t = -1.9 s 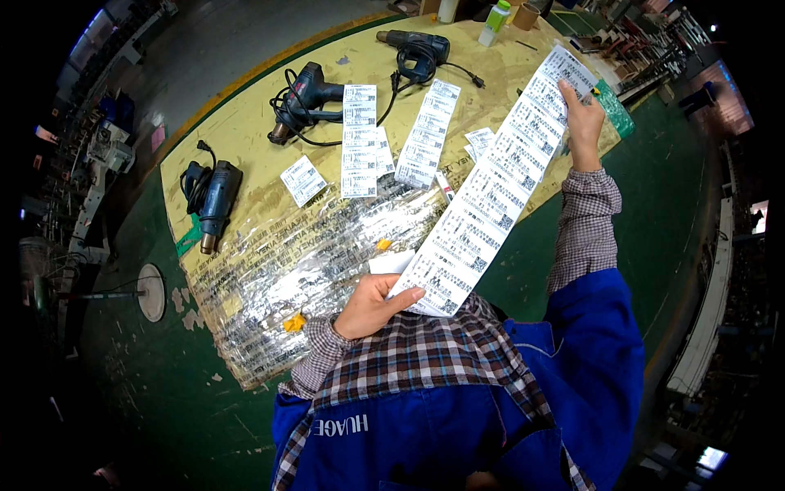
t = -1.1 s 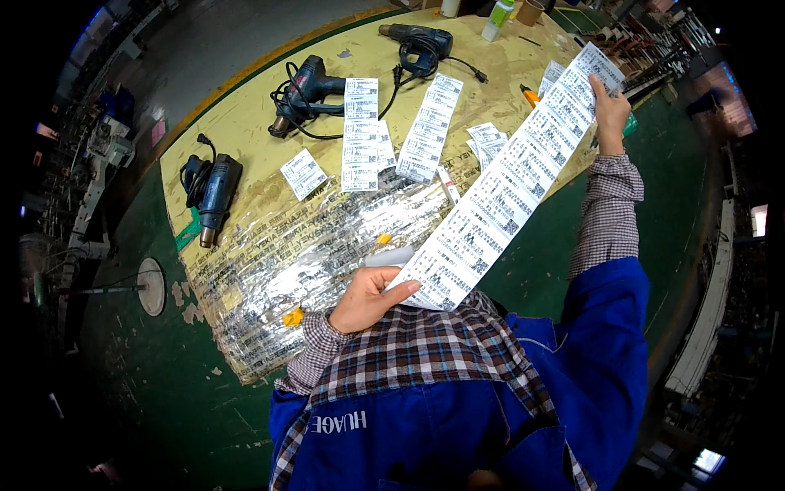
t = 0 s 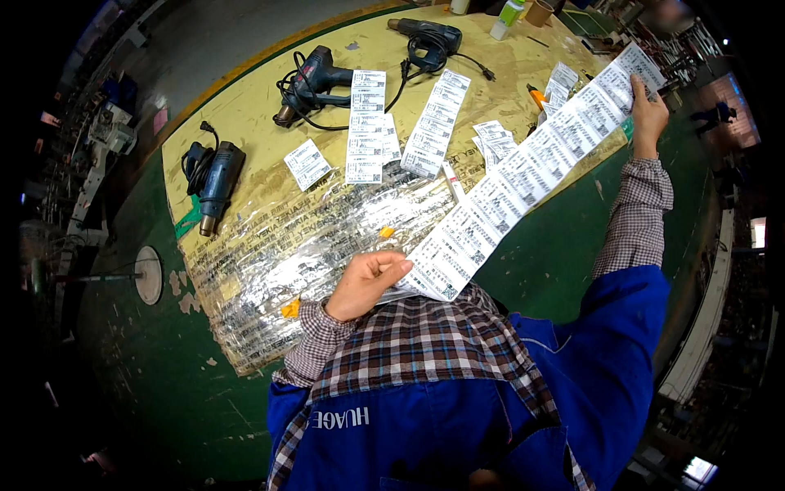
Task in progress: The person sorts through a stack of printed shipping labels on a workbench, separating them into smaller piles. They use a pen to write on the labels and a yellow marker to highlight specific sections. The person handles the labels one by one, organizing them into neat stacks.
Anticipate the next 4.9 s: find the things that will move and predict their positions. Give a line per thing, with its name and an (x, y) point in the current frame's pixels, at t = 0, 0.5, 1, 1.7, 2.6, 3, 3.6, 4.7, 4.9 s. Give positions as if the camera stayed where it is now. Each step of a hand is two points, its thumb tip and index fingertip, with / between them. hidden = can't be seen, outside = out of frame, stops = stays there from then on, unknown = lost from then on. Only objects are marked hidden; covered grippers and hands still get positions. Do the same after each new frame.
long strip of printed shipping labels: (525, 182) (473, 177) (438, 290) (417, 289) (375, 277) (365, 273) (364, 267) (366, 266) (361, 239)
long label section with orange tape: hidden hidden hidden (457, 276) (477, 131) (367, 112) outside (378, 130) (378, 130)
light blue pen: hidden hidden (451, 259) hidden (493, 60) (411, 82) (438, 20) hidden hidden
left hand: (407, 268)/(417, 268) (423, 271)/(436, 264) (425, 283)/(419, 287) (412, 272)/(408, 279) (362, 246)/(371, 260) (349, 250)/(360, 268) (346, 250)/(357, 268) (341, 234)/(354, 248) (328, 213)/(346, 220)
right hand: (631, 76)/(641, 87) (572, 86)/(595, 79) (438, 274)/(434, 266) (422, 266)/(420, 264) (479, 80)/(478, 65) (377, 117)/(377, 116) (382, 33)/(368, 27) (369, 181)/(363, 175) (384, 214)/(371, 218)

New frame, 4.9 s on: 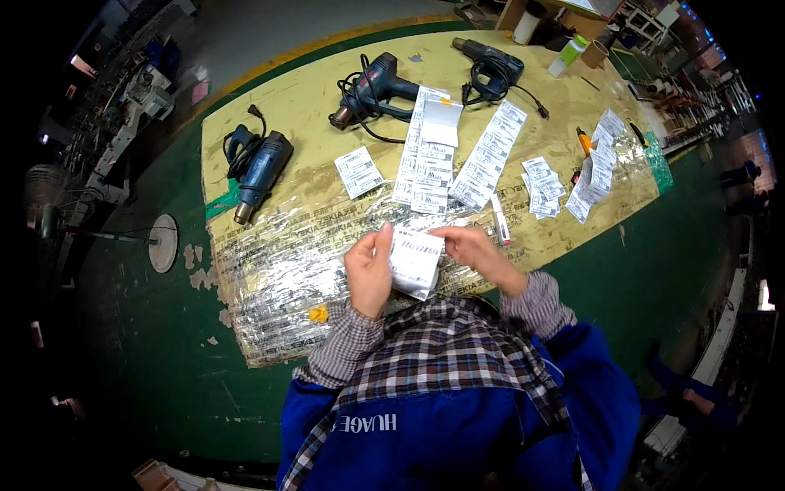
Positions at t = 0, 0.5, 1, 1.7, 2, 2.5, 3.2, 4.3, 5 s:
long strip of printed shipping labels: (415, 261) (478, 242) (475, 277) (476, 302) (464, 294) (415, 288) (393, 281) (440, 223) (492, 237)
short label section: hidden hidden hidden hidden hidden (481, 250) (361, 174) (364, 180) (364, 180)
light blue pen: hidden (532, 242) (515, 246) (490, 250) (462, 211) (429, 167) (396, 127) hidden (557, 218)
left hand: (386, 230)/(401, 240) (462, 278)/(469, 270) (446, 271)/(455, 278) (461, 276)/(455, 287) (447, 276)/(444, 286) (401, 257)/(404, 276) (365, 266)/(378, 284) (420, 227)/(427, 221) (457, 304)/(463, 299)
right hand: (444, 242)/(426, 242) (499, 230)/(485, 223) (526, 204)/(533, 188) (462, 266)/(462, 274) (472, 261)/(476, 265) (470, 234)/(476, 235) (381, 174)/(379, 170) (450, 231)/(442, 230) (526, 203)/(513, 196)

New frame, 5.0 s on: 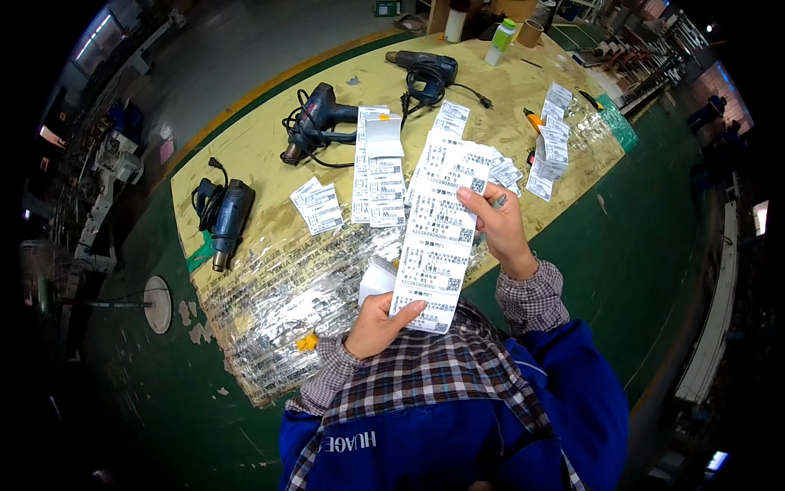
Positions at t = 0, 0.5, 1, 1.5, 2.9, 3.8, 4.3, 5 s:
long strip of printed shipping labels: (439, 236) (455, 227) (471, 224) (474, 214) (456, 312) (446, 321) (445, 313) (423, 302)
light blue pen: (499, 201) (520, 190) (541, 178) (553, 166) (481, 277) (464, 287) hidden hidden
left hand: (420, 307)/(428, 301) (417, 310)/(423, 302) (416, 307)/(423, 299) (408, 305)/(414, 293) (442, 301)/(438, 296) (440, 303)/(443, 300) (433, 300)/(432, 302) (426, 282)/(422, 285)
right hand: (463, 195)/(452, 192) (488, 175)/(480, 182) (512, 161)/(503, 164) (525, 148)/(520, 156) (466, 289)/(465, 286) (447, 299)/(447, 299) (462, 294)/(463, 292) (479, 267)/(478, 267)

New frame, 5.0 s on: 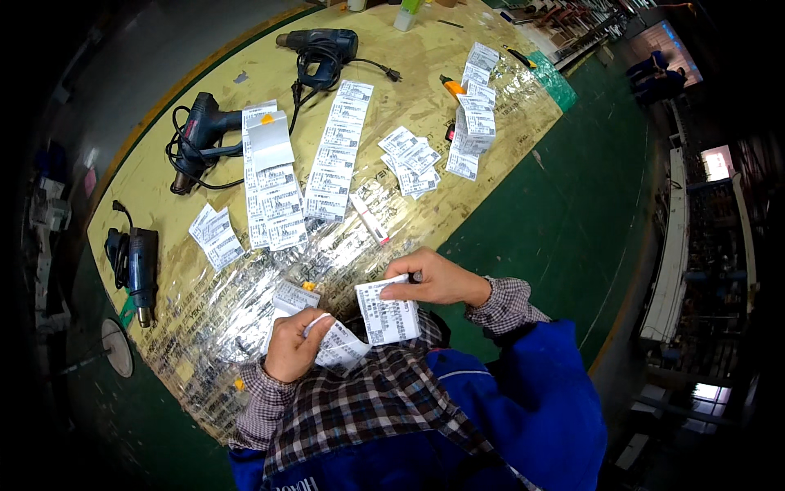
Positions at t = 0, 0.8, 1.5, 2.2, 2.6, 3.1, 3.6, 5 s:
long strip of printed shipping labels: (334, 342) (322, 337) (326, 282) (345, 275) (346, 269) (357, 253) (381, 249) (411, 260)
medium label section: (388, 309) (410, 140) (384, 187) stops
light blue pen: hidden (445, 159) (432, 183) (404, 232) (420, 211) (454, 177) (490, 156) hidden
left hand: (331, 321)/(330, 322) (319, 319)/(317, 322) (309, 291)/(310, 275) (340, 361)/(345, 346) (322, 359)/(327, 348) (302, 352)/(311, 348) stops
right hand: (387, 298)/(389, 293) (414, 187)/(410, 181) (332, 284)/(322, 277) (362, 237)/(349, 230) (375, 211)/(363, 205) (413, 166)/(403, 163) (454, 140)/(448, 140) (525, 135)/(517, 139)

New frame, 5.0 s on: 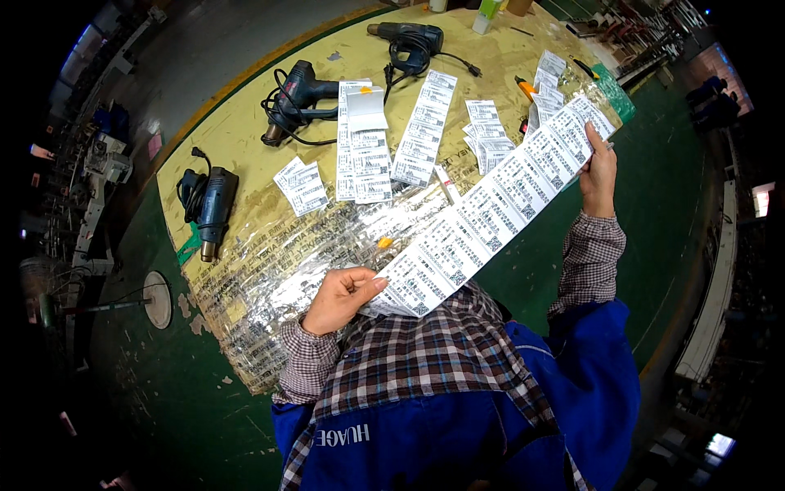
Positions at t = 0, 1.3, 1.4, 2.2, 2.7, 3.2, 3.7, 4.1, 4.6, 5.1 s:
long strip of printed shipping labels: (493, 211) (502, 216) (503, 217) (513, 225) (516, 229) (495, 251) (438, 293) (458, 291) (452, 296) (453, 289)
light blue pen: hidden hidden hidden hidden hidden (633, 180) (570, 210) (470, 254) hidden hidden
left hand: (382, 284)/(387, 288) (383, 281)/(384, 290) (382, 281)/(383, 290) (387, 280)/(389, 286) (383, 283)/(386, 287) (410, 288)/(415, 284) (421, 286)/(422, 282) (444, 275)/(430, 277) (454, 273)/(450, 272) (460, 267)/(456, 268)
right hand: (589, 124)/(582, 128) (611, 131)/(604, 133) (616, 130)/(609, 132) (633, 145)/(629, 145) (641, 156)/(637, 157) (614, 174)/(632, 176) (459, 277)/(456, 275) (453, 277)/(452, 273) (458, 269)/(456, 273) (465, 262)/(462, 264)

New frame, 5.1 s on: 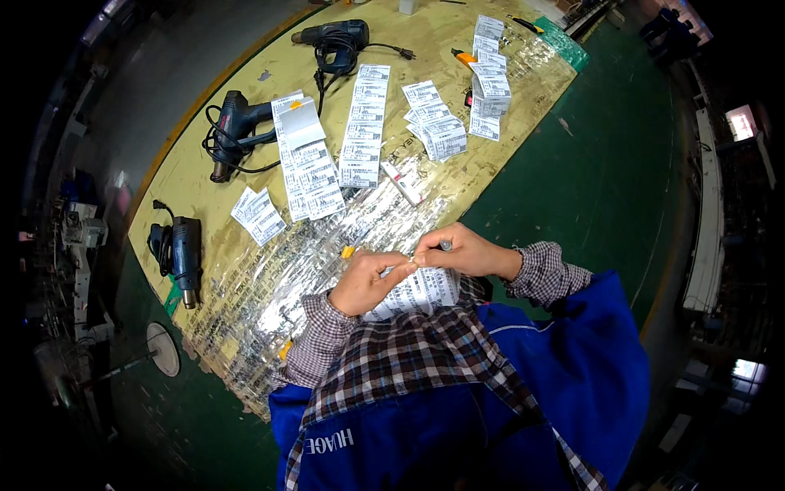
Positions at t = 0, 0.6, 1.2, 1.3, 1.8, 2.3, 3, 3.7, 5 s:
long strip of printed shipping labels: (415, 292) (404, 281) (369, 279) (376, 277) (363, 277) (368, 212) (406, 208) (413, 189) (395, 260)
long label section: hidden hidden (545, 149) (563, 80) (490, 57) (486, 72) stops
light blue pen: hidden (460, 230) (630, 127) (631, 99) (523, 87) (507, 102) (456, 154) (466, 126) hidden
left hand: (416, 269)/(414, 269) (395, 266)/(387, 277) (355, 250)/(355, 262) (358, 247)/(358, 267) (347, 248)/(336, 277) (333, 190)/(348, 202) (399, 269)/(408, 259) (400, 282)/(412, 279) (357, 274)/(379, 252)
right hand: (420, 262)/(419, 264) (442, 262)/(441, 258) (573, 105)/(574, 105) (576, 75)/(575, 74) (493, 105)/(490, 101) (382, 234)/(373, 222) (412, 148)/(400, 151) (427, 116)/(410, 118) (410, 253)/(392, 234)

